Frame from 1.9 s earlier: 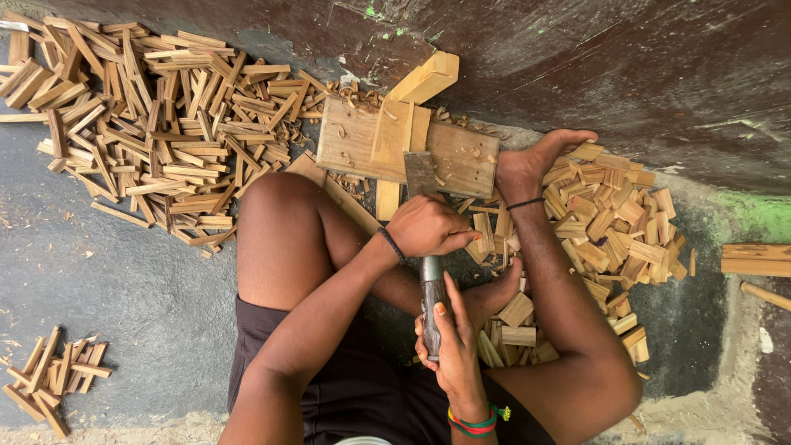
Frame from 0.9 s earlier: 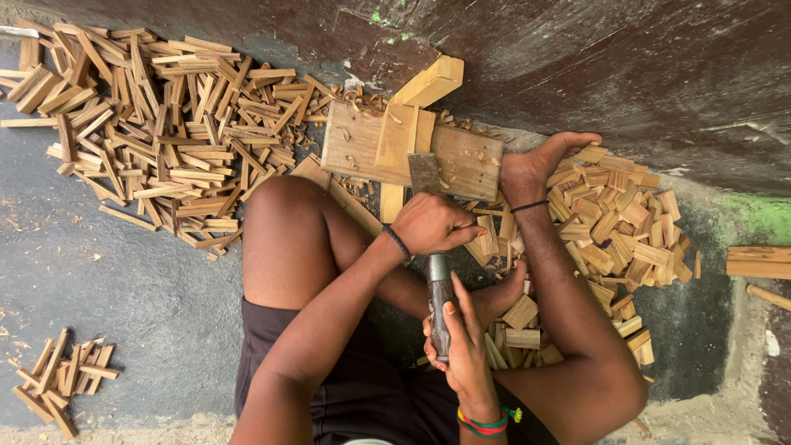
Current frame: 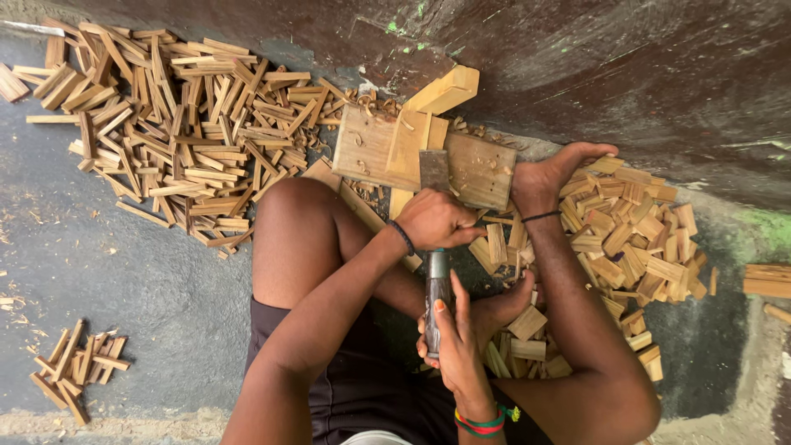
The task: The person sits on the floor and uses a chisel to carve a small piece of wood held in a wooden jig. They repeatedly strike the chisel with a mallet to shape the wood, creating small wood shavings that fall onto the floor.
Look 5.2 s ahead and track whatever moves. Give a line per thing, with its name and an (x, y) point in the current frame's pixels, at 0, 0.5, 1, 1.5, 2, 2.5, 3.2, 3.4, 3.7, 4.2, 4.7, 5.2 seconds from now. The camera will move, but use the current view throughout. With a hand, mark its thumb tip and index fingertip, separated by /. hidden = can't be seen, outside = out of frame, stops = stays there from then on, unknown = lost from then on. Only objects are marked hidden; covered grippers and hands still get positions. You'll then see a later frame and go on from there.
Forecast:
wide chisel with teal blade: (438, 250) (436, 237) (437, 215) (449, 216) (463, 242) stops
left hand: (481, 231)/(454, 229) (478, 224)/(449, 219) (480, 201)/(453, 197) (475, 201)/(452, 197) (417, 183)/(409, 159) (414, 182)/(411, 142) (419, 179)/(419, 146) (420, 177)/(416, 148) (419, 168)/(407, 144) (419, 171)/(412, 139) (422, 169)/(412, 144) (422, 169)/(422, 140)
right hand: (438, 303)/(448, 272) (437, 286)/(445, 259) (432, 267)/(446, 241) (450, 265)/(454, 241) (455, 291)/(464, 272) (451, 290)/(460, 272) (449, 287)/(457, 270) (450, 287)/(457, 271) (451, 287)/(457, 271) (450, 291)/(458, 274) stops

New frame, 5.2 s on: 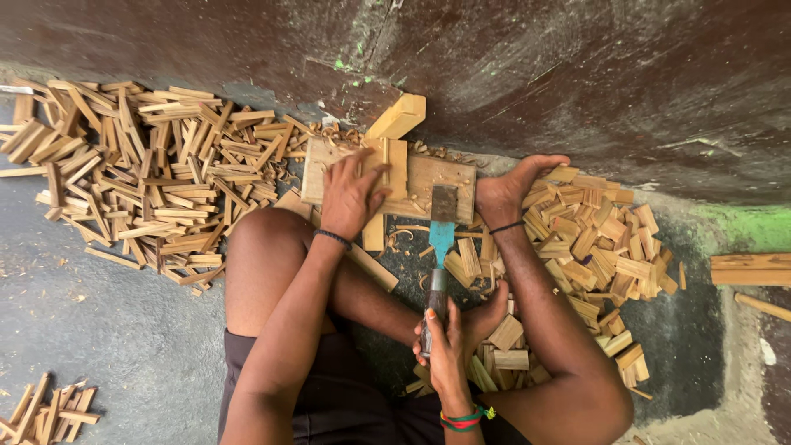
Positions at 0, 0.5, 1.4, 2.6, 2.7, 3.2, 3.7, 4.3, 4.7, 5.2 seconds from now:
wide chisel with teal blade: (440, 265) (438, 267) (416, 286) (404, 279) (403, 278) (402, 262) (400, 236) (427, 266) (419, 282) (417, 280)
left hand: (389, 192)/(386, 165) (388, 195)/(385, 169) (459, 274)/(455, 249) (443, 255)/(415, 256) (443, 253)/(415, 253) (445, 238)/(413, 233) (444, 212)/(418, 209) (470, 256)/(458, 244) (459, 268)/(440, 262) (458, 264)/(438, 261)
right hand: (431, 310)/(436, 296) (429, 314)/(436, 298) (426, 343)/(426, 319) (411, 336)/(414, 316) (409, 336)/(414, 316) (401, 315)/(403, 295) (399, 283)/(397, 271) (441, 316)/(431, 300) (436, 329)/(426, 313) (436, 326)/(424, 310)

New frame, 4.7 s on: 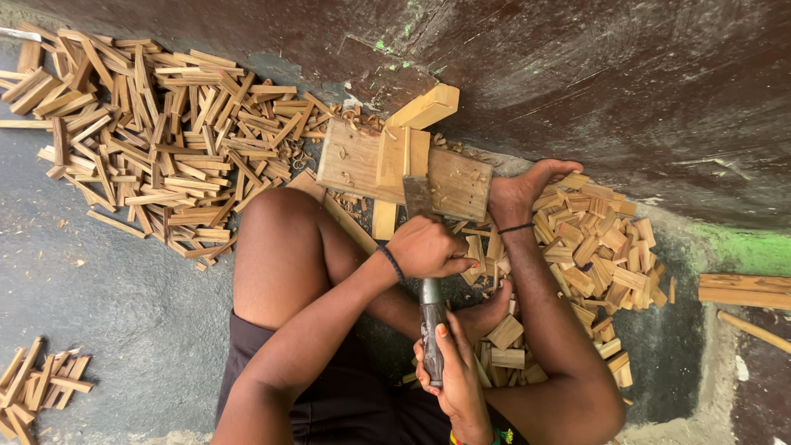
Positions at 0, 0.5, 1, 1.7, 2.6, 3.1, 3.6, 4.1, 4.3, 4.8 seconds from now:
wide chisel with teal blade: (428, 276) (426, 273) (425, 272) (418, 270) (417, 258) (422, 238) (425, 225) (414, 216) (415, 227) (449, 252)
left hand: (471, 265)/(450, 258) (470, 261)/(449, 256) (468, 260)/(447, 255) (461, 255)/(438, 254) (457, 244)/(441, 242) (463, 227)/(443, 222) (465, 212)/(448, 209) (458, 202)/(437, 195) (448, 214)/(433, 206) (408, 198)/(407, 154)
right hand: (442, 325)/(431, 307) (442, 322)/(429, 304) (439, 320)/(425, 306) (426, 318)/(416, 311) (417, 306)/(410, 303) (419, 283)/(414, 280) (422, 268)/(418, 267) (412, 252)/(407, 258) (418, 268)/(409, 267) (433, 294)/(435, 289)

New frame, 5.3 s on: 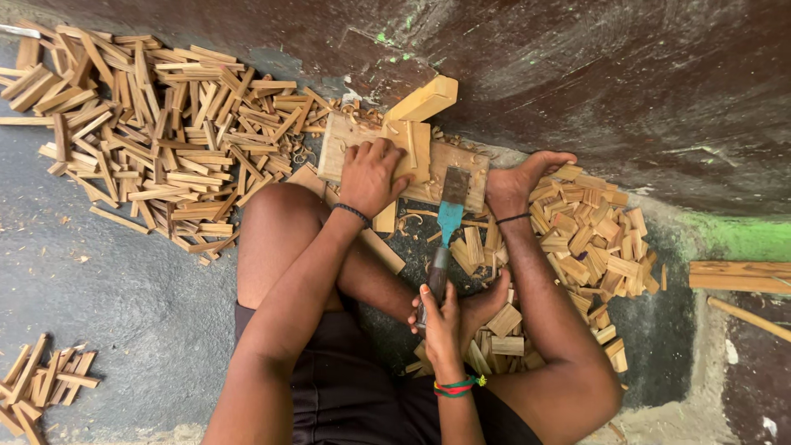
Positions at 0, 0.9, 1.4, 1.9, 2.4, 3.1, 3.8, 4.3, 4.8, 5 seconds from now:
wide chisel with teal blade: (444, 244) (430, 255) stops
left hand: (409, 180)/(400, 151) (410, 175)/(401, 148) (410, 181)/(410, 151) (412, 175)/(401, 142) (419, 192)/(415, 154) (426, 189)/(420, 151) (446, 199)/(425, 156) (444, 197)/(425, 155) (430, 203)/(411, 148) (424, 203)/(406, 150)
right hand: (423, 286)/(429, 277) (415, 303)/(426, 287) stops

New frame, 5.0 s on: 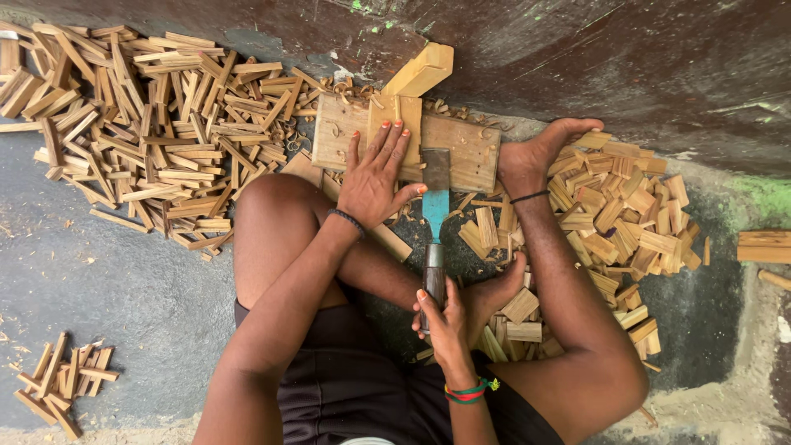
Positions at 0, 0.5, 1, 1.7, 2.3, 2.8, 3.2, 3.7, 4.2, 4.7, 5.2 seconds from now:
wide chisel with teal blade: (435, 241) (437, 239) (441, 239) (447, 246) (462, 233) (432, 227) (413, 207) (405, 200) (413, 196) (473, 225) (448, 224)
left hand: (425, 187)/(404, 130) (403, 171)/(393, 128) (401, 163)/(393, 127) (415, 154)/(409, 132) (420, 171)/(407, 117) (437, 211)/(435, 160) (447, 200)/(449, 160) (440, 183)/(448, 154) (416, 160)/(407, 122) (409, 169)/(399, 115) (424, 149)/(425, 130)
right hand: (421, 292)/(431, 276) (421, 291)/(431, 275) (428, 291)/(436, 274) (436, 299)/(438, 284) (453, 290)/(452, 279) (439, 281)/(432, 267) (424, 257)/(412, 253) (415, 243)/(403, 247) (436, 245)/(410, 250) (474, 264)/(461, 255) (419, 266)/(427, 265)

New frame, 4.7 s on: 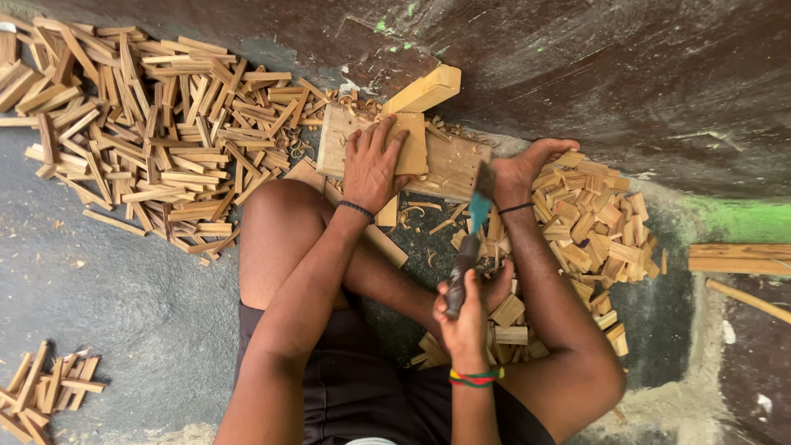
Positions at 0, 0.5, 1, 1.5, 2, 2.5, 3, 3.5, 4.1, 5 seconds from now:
wide chisel with teal blade: (473, 235) (446, 234) (430, 223) (430, 223) (430, 223) (430, 223) (430, 223) (430, 223) (430, 223) (427, 216)
small thin wooden stick: hidden hidden hidden hidden (534, 306) (549, 359) (604, 330) (267, 230) hidden hidden
left hand: (412, 181)/(406, 130) (428, 163)/(429, 145) (428, 130)/(422, 126) (466, 205)/(478, 197) (491, 274)/(489, 264) (481, 321)/(463, 319) (533, 304)/(532, 314) (259, 231)/(253, 215) (35, 322)/outside (236, 57)/(227, 60)
right hand: (473, 272)/(459, 264) (418, 274)/(424, 273) (457, 273)/(463, 259) (518, 261)/(556, 231) (511, 284)/(517, 284) (507, 335)/(527, 336) (538, 205)/(519, 216) (531, 269)/(521, 266) (455, 258)/(460, 247) (418, 257)/(425, 260)

